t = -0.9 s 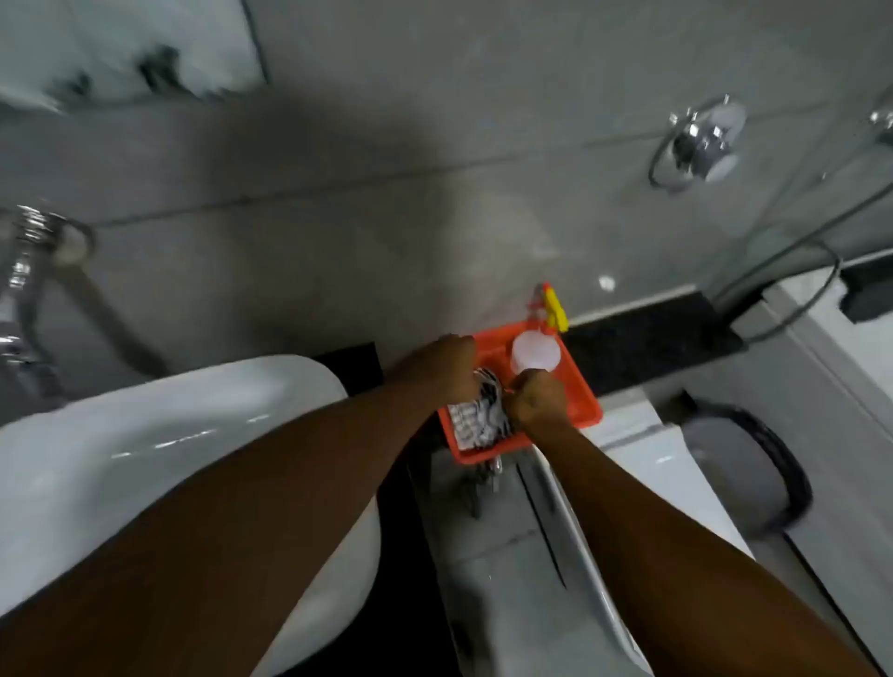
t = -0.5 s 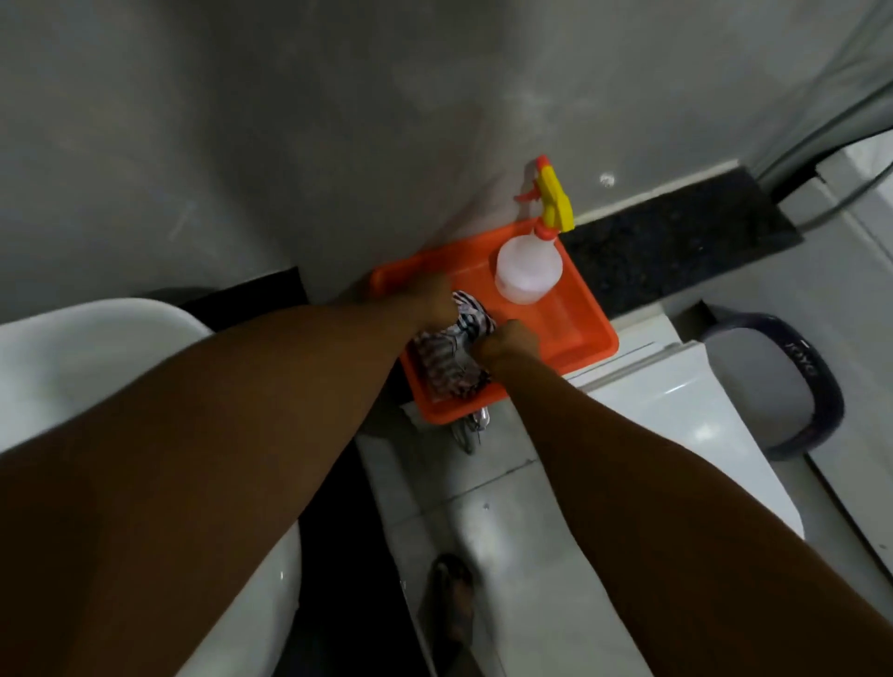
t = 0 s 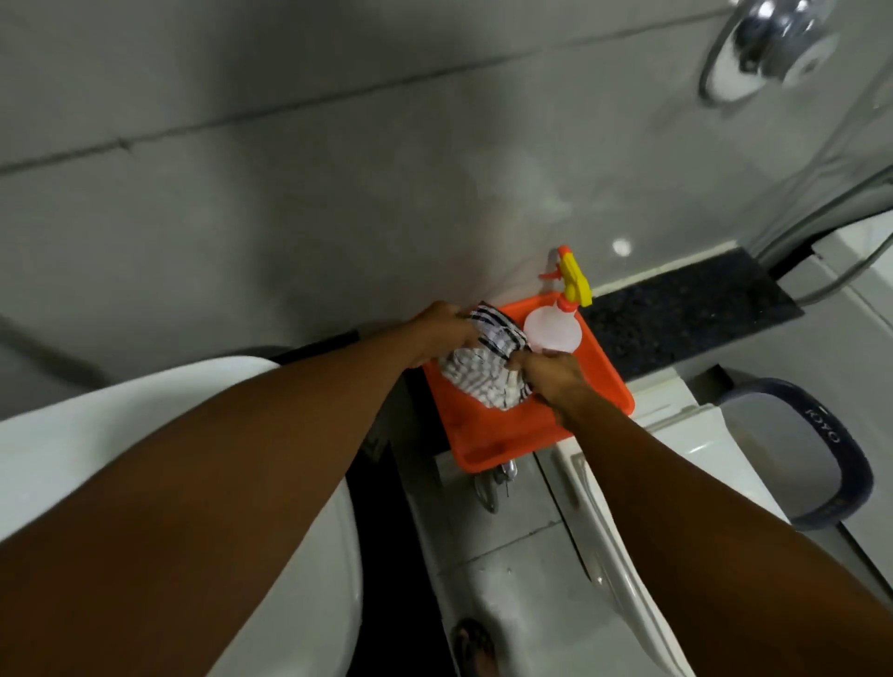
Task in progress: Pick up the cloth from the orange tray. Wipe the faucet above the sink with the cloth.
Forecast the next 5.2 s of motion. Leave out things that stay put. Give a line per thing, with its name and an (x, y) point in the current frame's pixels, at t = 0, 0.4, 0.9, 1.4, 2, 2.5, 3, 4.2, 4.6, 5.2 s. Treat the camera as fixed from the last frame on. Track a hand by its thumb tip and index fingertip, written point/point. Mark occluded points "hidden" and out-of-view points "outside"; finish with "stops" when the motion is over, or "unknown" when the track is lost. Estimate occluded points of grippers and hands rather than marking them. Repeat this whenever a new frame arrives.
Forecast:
black-and-white checked cloth: (486, 360) (313, 289) outside outside outside outside outside outside outside outside
left hand: (473, 346)/(475, 337) (285, 195)/(327, 245) outside outside outside outside outside outside outside outside
right hand: (506, 368)/(513, 372) (349, 266)/(362, 253) outside outside (67, 170)/outside (47, 168)/outside (23, 169)/outside (40, 168)/outside (36, 166)/outside (50, 192)/outside

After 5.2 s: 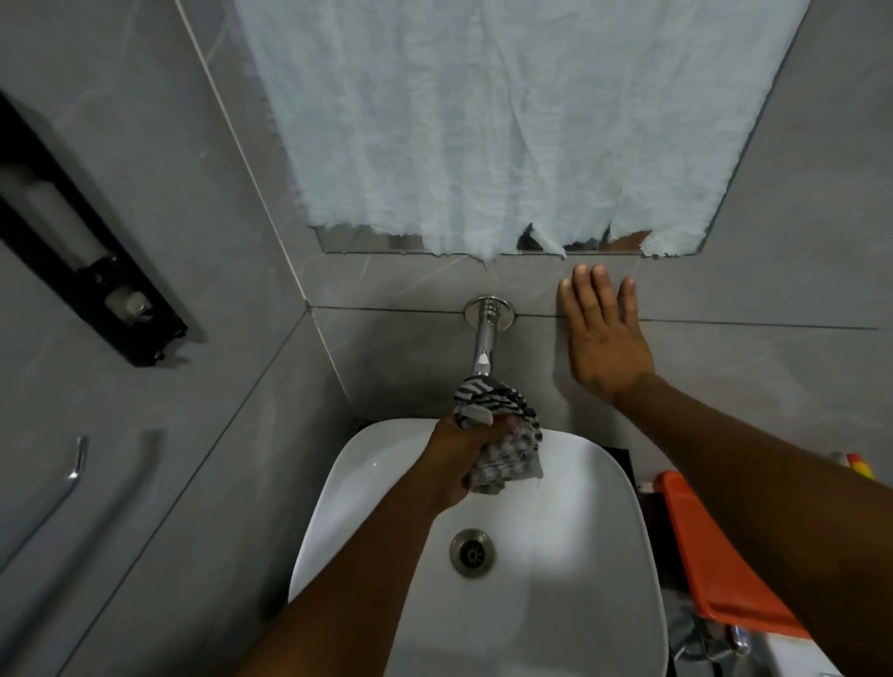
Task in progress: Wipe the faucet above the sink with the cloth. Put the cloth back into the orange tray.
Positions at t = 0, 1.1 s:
black-and-white checked cloth: (500, 436) (656, 534)
left hand: (513, 422)/(510, 421) (643, 504)/(618, 468)
right hand: (576, 332)/(573, 278) (678, 524)/(666, 520)

